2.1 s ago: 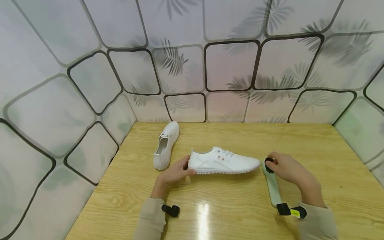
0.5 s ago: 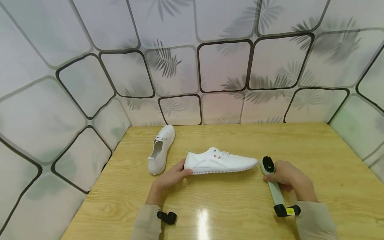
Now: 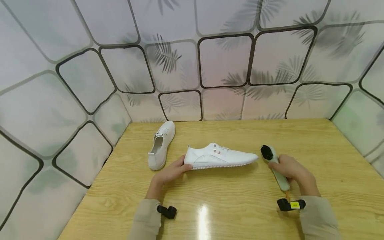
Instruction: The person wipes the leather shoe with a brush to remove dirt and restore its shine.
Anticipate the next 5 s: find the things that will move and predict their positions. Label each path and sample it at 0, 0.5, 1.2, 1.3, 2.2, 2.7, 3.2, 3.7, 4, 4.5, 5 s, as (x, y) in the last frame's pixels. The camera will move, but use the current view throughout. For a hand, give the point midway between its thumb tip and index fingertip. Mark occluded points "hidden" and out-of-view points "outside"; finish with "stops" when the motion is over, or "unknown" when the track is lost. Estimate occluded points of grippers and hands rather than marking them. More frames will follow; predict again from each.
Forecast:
pale green shoe brush: (275, 168) (264, 137) (201, 160) (201, 160) (200, 158) stops
right hand: (272, 167) (264, 134) (201, 159) stops

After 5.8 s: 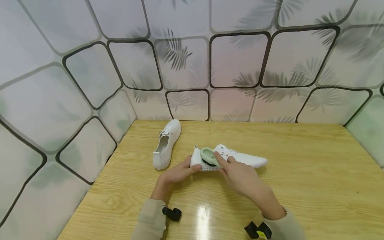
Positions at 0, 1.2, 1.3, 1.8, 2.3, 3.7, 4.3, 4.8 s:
white leather shoe: (227, 155) (229, 153) (228, 154) (230, 154) (231, 153) (217, 158) (227, 152) (213, 160)
pale green shoe brush: (217, 162) (221, 160) (218, 163) (222, 160) (224, 160) (239, 162) (228, 160) (233, 159)
right hand: (217, 161) (222, 160) (221, 162) (225, 160) (226, 160) (240, 161) (229, 160) (234, 159)

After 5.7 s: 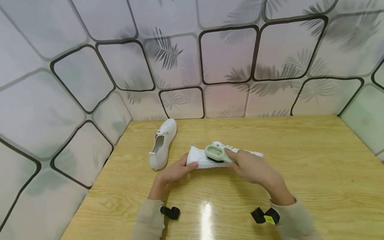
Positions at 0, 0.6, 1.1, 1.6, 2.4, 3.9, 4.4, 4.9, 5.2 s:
pale green shoe brush: (225, 157) (227, 156) (237, 159) (235, 159) (240, 159) (230, 160) (235, 160) (236, 159) (231, 160)
right hand: (226, 157) (228, 156) (237, 159) (236, 159) (241, 160) (233, 160) (237, 160) (237, 160) (233, 161)

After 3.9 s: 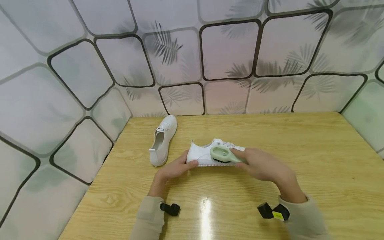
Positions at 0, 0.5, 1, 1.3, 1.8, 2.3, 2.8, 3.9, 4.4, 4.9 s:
white leather shoe: (208, 155) (213, 154) (214, 154) (209, 154) (207, 155) (207, 155) (208, 155) (211, 155) (213, 154) (217, 154)
pale green shoe brush: (230, 157) (236, 157) (236, 156) (231, 157) (229, 157) (229, 157) (231, 158) (234, 157) (236, 158) (241, 158)
right hand: (233, 156) (237, 157) (237, 157) (233, 157) (231, 158) (231, 157) (232, 158) (237, 157) (238, 157) (242, 159)

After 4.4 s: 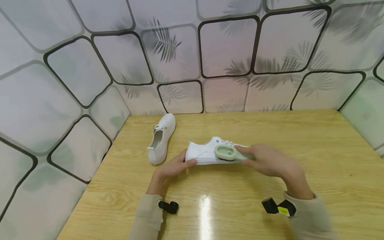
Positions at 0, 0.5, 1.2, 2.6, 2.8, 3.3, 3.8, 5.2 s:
white leather shoe: (212, 152) (216, 152) (213, 152) (221, 149) (221, 149) (222, 148) (222, 145) (218, 152)
pale green shoe brush: (235, 155) (240, 155) (237, 157) (228, 161) (227, 160) (220, 159) (224, 157) (242, 150)
right hand: (237, 154) (241, 156) (237, 158) (230, 161) (229, 161) (224, 159) (228, 157) (241, 151)

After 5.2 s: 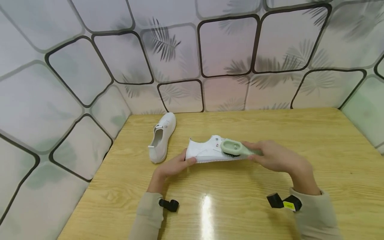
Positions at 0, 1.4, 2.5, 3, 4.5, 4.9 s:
white leather shoe: (218, 151) (220, 152) (220, 155) (218, 159) (224, 152) (223, 152)
pale green shoe brush: (242, 149) (244, 155) (243, 157) (241, 160) (262, 148) (261, 151)
left hand: (195, 152) (195, 153) (196, 157) (198, 161) (196, 154) (196, 154)
right hand: (241, 150) (245, 155) (243, 157) (242, 160) (261, 150) (260, 151)

